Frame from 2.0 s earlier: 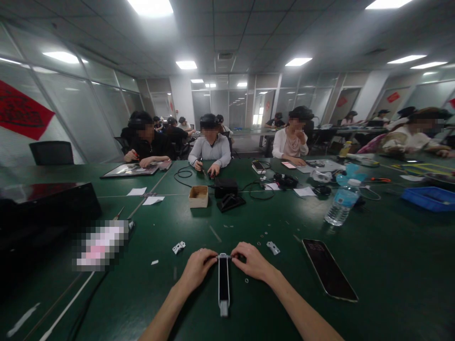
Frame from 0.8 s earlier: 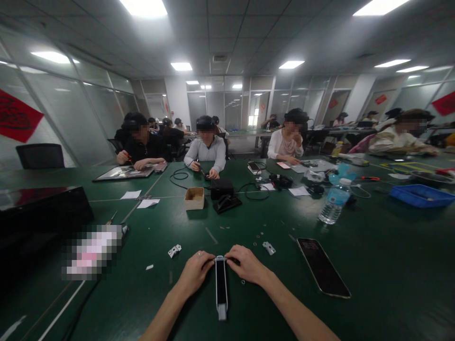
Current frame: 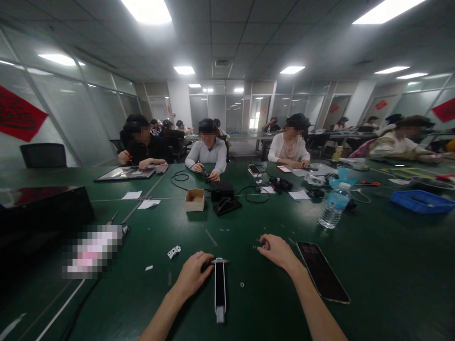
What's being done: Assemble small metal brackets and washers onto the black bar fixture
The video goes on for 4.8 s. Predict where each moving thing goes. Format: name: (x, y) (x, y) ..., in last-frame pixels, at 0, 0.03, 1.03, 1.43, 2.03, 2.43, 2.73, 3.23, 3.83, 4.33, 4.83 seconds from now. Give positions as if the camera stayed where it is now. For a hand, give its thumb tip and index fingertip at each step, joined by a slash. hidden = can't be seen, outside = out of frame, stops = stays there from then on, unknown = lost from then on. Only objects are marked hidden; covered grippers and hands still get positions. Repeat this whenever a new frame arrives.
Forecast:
small metal bracket: (265, 245) (266, 246) (213, 259) (204, 258) (208, 263) (207, 265) (205, 272) stops
small metal bracket: (173, 252) (173, 252) (173, 252) (173, 252) (173, 252) (173, 252) (173, 252) (174, 251) (215, 255) (231, 253) (231, 261)
left hand: (211, 266)/(215, 260) (211, 266)/(215, 260) (214, 260)/(215, 254) (203, 255)/(206, 257) (208, 260)/(210, 260) (206, 260)/(210, 253) (202, 258)/(206, 249) (173, 250)/(174, 252) (206, 259)/(213, 260) (207, 260)/(212, 257) (204, 266)/(206, 268)
right hand: (260, 247)/(261, 244) (261, 249)/(261, 245) (219, 269)/(210, 270) (233, 261)/(229, 260) (232, 264)/(230, 267) (231, 267)/(229, 269) (230, 267)/(228, 270) (230, 267)/(227, 268) (230, 254)/(226, 256) (230, 253)/(227, 251) (232, 266)/(230, 265)

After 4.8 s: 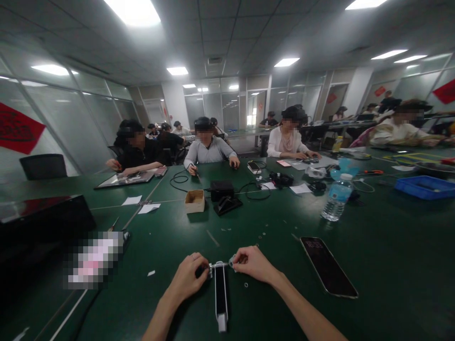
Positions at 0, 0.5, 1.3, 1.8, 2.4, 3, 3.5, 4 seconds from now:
small metal ring: (257, 245) (257, 245) (257, 245) (257, 245) (257, 246) (230, 260) hidden hidden
right hand: (234, 266)/(233, 265) (234, 266)/(230, 259) (230, 267)/(226, 261) (256, 237)/(253, 235) (258, 246)/(256, 245) (235, 263)/(231, 264) (232, 263)/(229, 264) (233, 266)/(228, 261)

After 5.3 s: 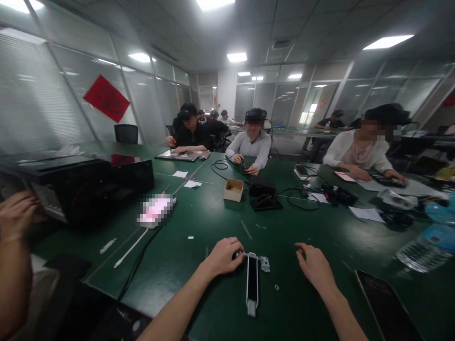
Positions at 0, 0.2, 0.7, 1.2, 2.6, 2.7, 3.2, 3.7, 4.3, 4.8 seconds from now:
small metal nut: (296, 250) (300, 250) (290, 251) (257, 254) hidden hidden hidden hidden hidden hidden
right hand: (299, 252)/(296, 246) (301, 253)/(300, 250) (293, 252)/(293, 253) (265, 252)/(260, 254) (269, 252)/(265, 252) (269, 254)/(266, 255) (268, 259)/(266, 261) stops

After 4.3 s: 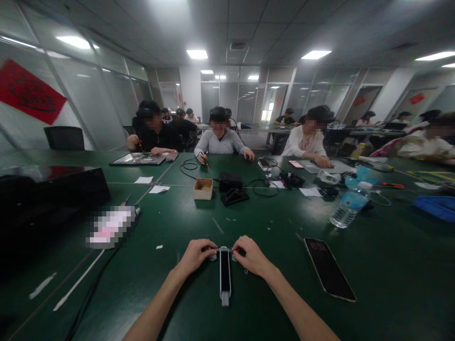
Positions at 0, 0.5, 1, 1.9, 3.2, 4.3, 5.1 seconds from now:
right hand: (235, 252)/(234, 254) (234, 251)/(233, 252) (254, 232)/(252, 229) (240, 244)/(238, 245) (235, 249)/(231, 251) (234, 254)/(232, 247) (238, 252)/(233, 250)

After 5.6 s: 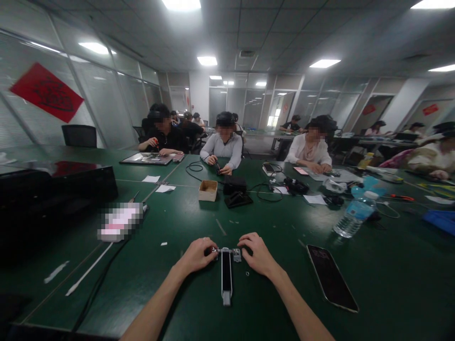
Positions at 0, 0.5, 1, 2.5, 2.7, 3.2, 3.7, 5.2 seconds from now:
metal washer: (247, 274) (247, 272) (229, 253) hidden hidden hidden hidden hidden
left hand: (217, 253)/(217, 253) (214, 248)/(216, 250) (227, 253)/(229, 255) (217, 252)/(217, 252) (218, 251)/(217, 252) (216, 251)/(216, 252) (215, 253)/(216, 251) (217, 251)/(218, 248)
right hand: (244, 249)/(239, 249) (250, 273)/(248, 273) (230, 255)/(227, 256) (238, 252)/(236, 252) stops

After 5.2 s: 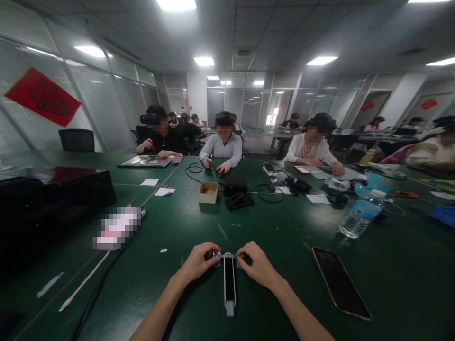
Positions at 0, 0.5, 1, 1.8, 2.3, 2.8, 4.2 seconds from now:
black bar fixture with silver frame: (229, 282) (229, 282) (229, 282) (229, 282) (224, 280) (226, 278) (307, 231)
small metal bracket: (218, 260) (217, 261) (217, 260) (216, 260) (216, 258) (216, 258) (291, 220)
left hand: (218, 257)/(220, 254) (217, 257)/(220, 251) (211, 255)/(220, 249) (210, 253)/(219, 248) (209, 248)/(215, 245) (207, 248)/(213, 244) (208, 250)/(215, 248)
right hand: (241, 258)/(238, 259) (241, 258)/(238, 259) (240, 257)/(238, 259) (241, 257)/(239, 258) (219, 285)/(224, 276) (325, 263)/(338, 257) (302, 228)/(307, 226)

